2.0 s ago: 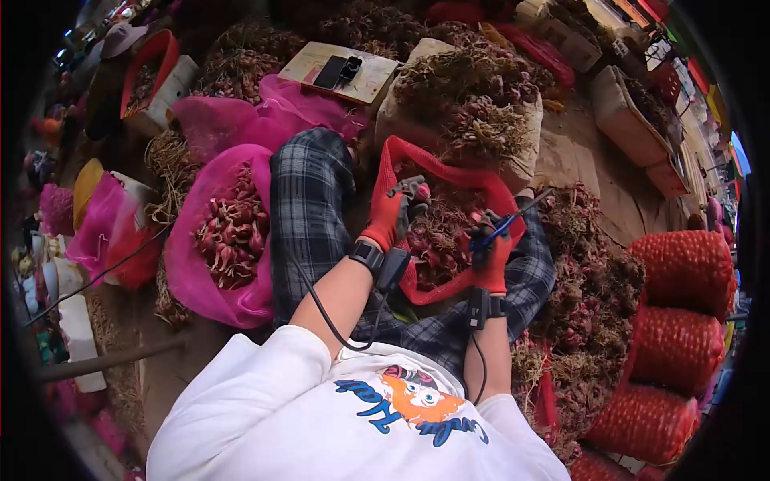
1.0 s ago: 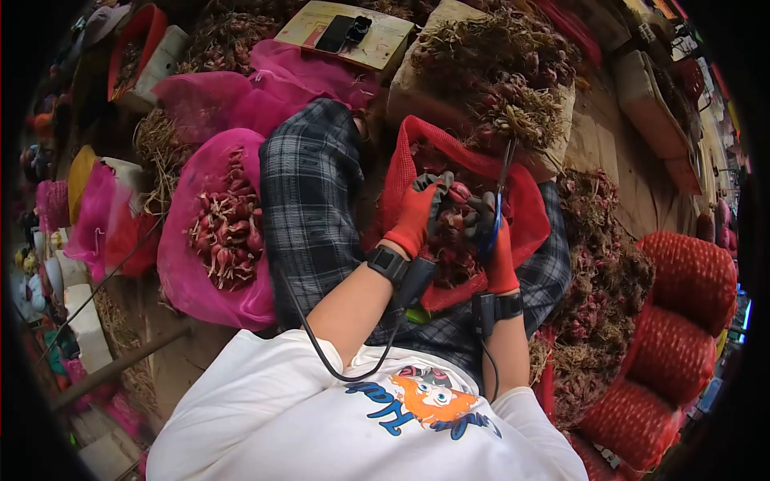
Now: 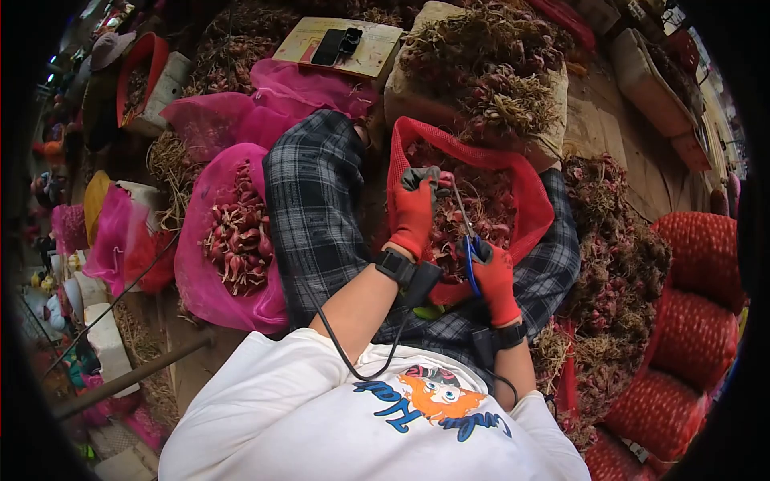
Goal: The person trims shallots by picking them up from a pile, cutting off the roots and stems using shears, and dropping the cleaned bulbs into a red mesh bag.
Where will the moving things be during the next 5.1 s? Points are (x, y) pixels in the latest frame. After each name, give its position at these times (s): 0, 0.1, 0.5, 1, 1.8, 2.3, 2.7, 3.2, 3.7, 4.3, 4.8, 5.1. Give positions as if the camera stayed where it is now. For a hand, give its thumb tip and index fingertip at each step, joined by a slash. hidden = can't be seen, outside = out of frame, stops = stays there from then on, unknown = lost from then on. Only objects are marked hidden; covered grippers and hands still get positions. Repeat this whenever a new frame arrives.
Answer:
blue-handled shears: (468, 231) (473, 229) (493, 189) (518, 184) (489, 211) (482, 230) (484, 232) (490, 236) (496, 243) (498, 240) (486, 238) (512, 219)
small pink-red shallot: (445, 180) (450, 183) (454, 187) (479, 194) (445, 185) (441, 189) (441, 192) (448, 191) (453, 193) (459, 190) (452, 195) (459, 203)
left hand: (431, 176)/(434, 174) (433, 177)/(436, 176) (436, 175)/(438, 180) (470, 194)/(475, 185) (438, 171)/(448, 174) (429, 171)/(454, 178) (428, 172)/(455, 180) (436, 171)/(454, 174) (442, 182)/(456, 179) (460, 203)/(465, 176) (458, 208)/(463, 190) (460, 212)/(461, 193)
right hand: (466, 253)/(469, 243) (470, 252)/(473, 243) (489, 212)/(494, 198) (494, 201)/(493, 184) (483, 232)/(503, 218) (480, 256)/(500, 236) (482, 259)/(502, 240) (490, 261)/(507, 245) (496, 265)/(511, 250) (496, 266)/(517, 249) (487, 256)/(496, 249) (499, 241)/(504, 229)

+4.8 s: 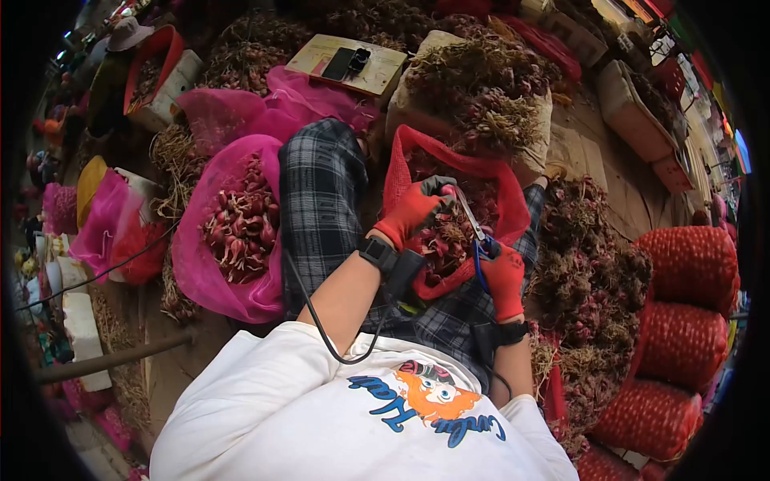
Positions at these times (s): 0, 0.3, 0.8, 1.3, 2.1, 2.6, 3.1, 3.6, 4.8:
blue-handled shears: (478, 233) (501, 216) (481, 187) (498, 192) (474, 193) (481, 197) (473, 221) (471, 222) (489, 206)
small pink-red shallot: (449, 191) (455, 199) (460, 206) (464, 204) (456, 205) (459, 208) (437, 178) (437, 178) (441, 191)
left hand: (454, 202)/(458, 188) (456, 205)/(457, 190) (461, 215)/(465, 199) (461, 209)/(473, 198) (450, 194)/(466, 198) (457, 203)/(466, 202) (423, 170)/(434, 167) (425, 172)/(435, 166) (432, 174)/(453, 168)
right hand: (479, 249)/(487, 244) (490, 235)/(494, 226) (467, 209)/(475, 196) (478, 210)/(480, 197) (464, 213)/(476, 200) (465, 211)/(470, 197) (471, 239)/(487, 229) (465, 244)/(482, 230) (479, 225)/(485, 211)

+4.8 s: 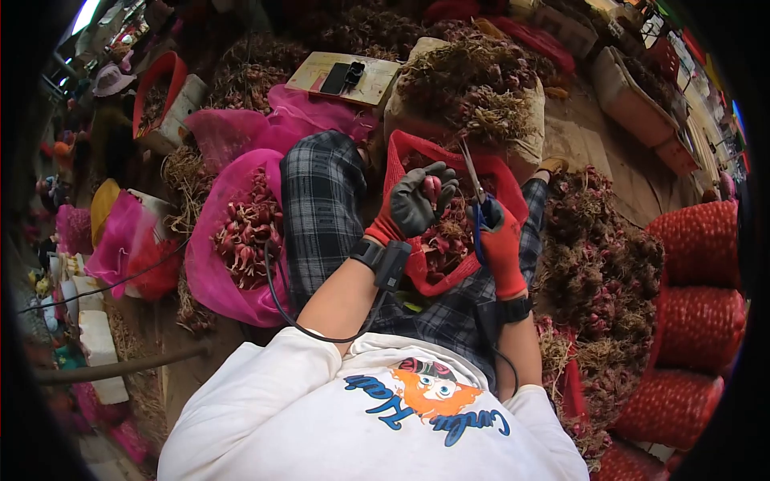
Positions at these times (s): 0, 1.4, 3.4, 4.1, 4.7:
blue-handled shears: (480, 196) (455, 190) (514, 209) (480, 202) (484, 195)
shallot with dry roots and husk: hidden hidden (434, 193) (453, 206) (460, 205)
left hand: (421, 171)/(442, 164) (449, 201)/(455, 199) (425, 205)/(437, 200) (452, 214)/(464, 206) (444, 196)/(453, 198)
right hand: (472, 216)/(477, 202) (453, 206)/(464, 191) (495, 217)/(496, 206) (466, 213)/(467, 202) (471, 212)/(468, 206)

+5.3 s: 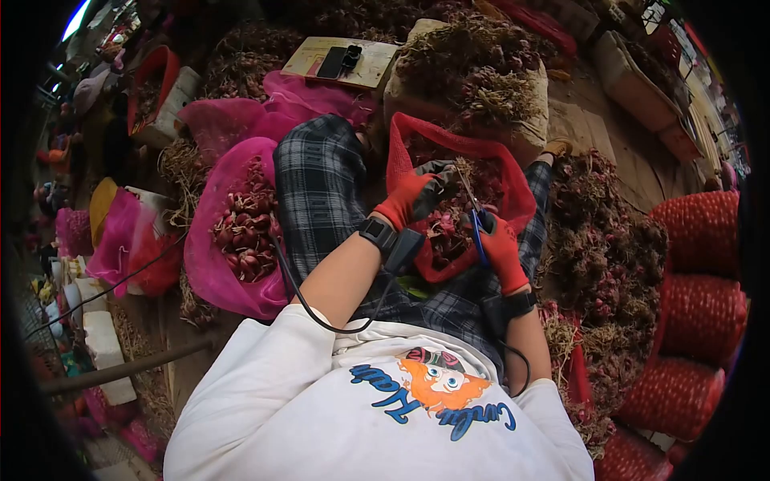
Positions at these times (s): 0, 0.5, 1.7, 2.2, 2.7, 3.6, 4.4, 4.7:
blue-handled shears: (474, 209) (473, 209) (484, 210) (490, 196) (486, 177) (485, 184) (473, 206) (478, 203)
shallot with dry roots and husk: (452, 172) (447, 179) (440, 170) (444, 175) (461, 186) (465, 193) (440, 164) (442, 167)
left hand: (444, 174)/(451, 166) (444, 179)/(451, 176) (432, 166)/(444, 160) (438, 167)/(449, 172) (451, 181)/(461, 185) (457, 202)/(465, 186) (438, 176)/(441, 158) (440, 184)/(444, 167)
right hand: (470, 224)/(476, 220) (471, 227)/(480, 219) (477, 229)/(490, 212) (484, 214)/(482, 207) (472, 196)/(464, 195) (470, 200)/(470, 194) (470, 229)/(482, 216) (475, 227)/(493, 215)

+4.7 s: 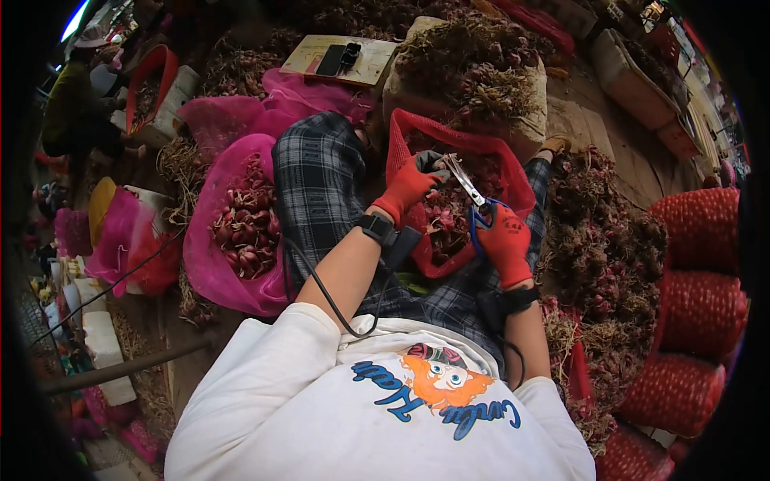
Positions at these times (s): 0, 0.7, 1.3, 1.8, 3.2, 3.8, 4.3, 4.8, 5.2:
blue-handled shears: (478, 198) (480, 201) (476, 200) (480, 157) (492, 164) (492, 164) (487, 163) (500, 161) (489, 158)
shallot with dry roots and husk: (442, 162) (438, 161) (439, 163) (461, 178) (464, 177) (462, 182) (451, 178) (453, 174) (436, 170)
left hand: (439, 179)/(443, 162) (430, 178)/(438, 159) (443, 175)/(444, 163) (456, 193)/(458, 175) (451, 192)/(461, 171) (455, 187)/(465, 177) (452, 193)/(460, 181) (449, 192)/(456, 175) (430, 156)/(440, 161)
right hand: (475, 222)/(493, 210) (476, 223)/(495, 210) (471, 215)/(485, 207) (465, 176)/(469, 164) (468, 182)/(470, 168) (471, 180)/(473, 173) (467, 186)/(466, 170) (472, 193)/(468, 179) (475, 179)/(474, 167)

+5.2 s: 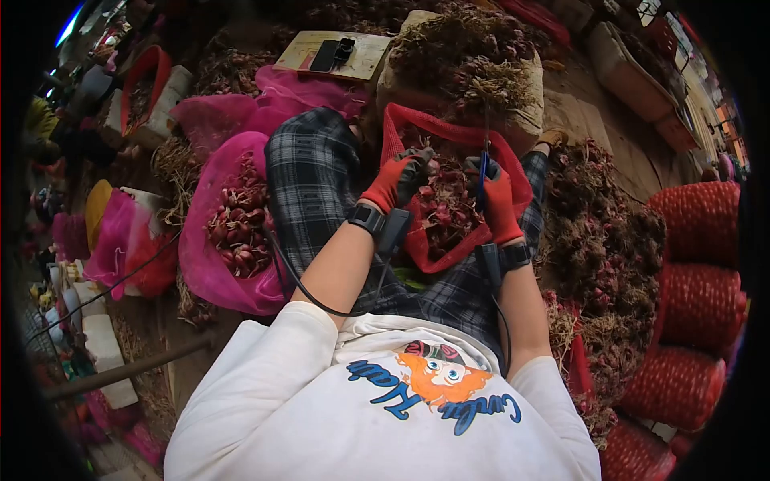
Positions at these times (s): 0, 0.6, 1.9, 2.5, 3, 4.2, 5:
blue-handled shears: (485, 152) (479, 163) (459, 164) (482, 179) (476, 181) (468, 187) (468, 181)
shallot with dry roots and husk: (431, 164) (439, 180) (434, 171) (441, 177) (432, 168) (423, 164) (434, 166)
left hand: (425, 150)/(435, 155) (431, 163)/(433, 170) (431, 168)/(417, 159) (432, 167)/(428, 154) (420, 159)/(421, 151) (407, 153)/(410, 155) (409, 161)/(411, 154)
right hand: (471, 172)/(470, 160) (454, 184)/(453, 172) (445, 185)/(452, 171) (463, 192)/(463, 185) (453, 201)/(455, 190) (456, 201)/(461, 197) (460, 203)/(451, 197)

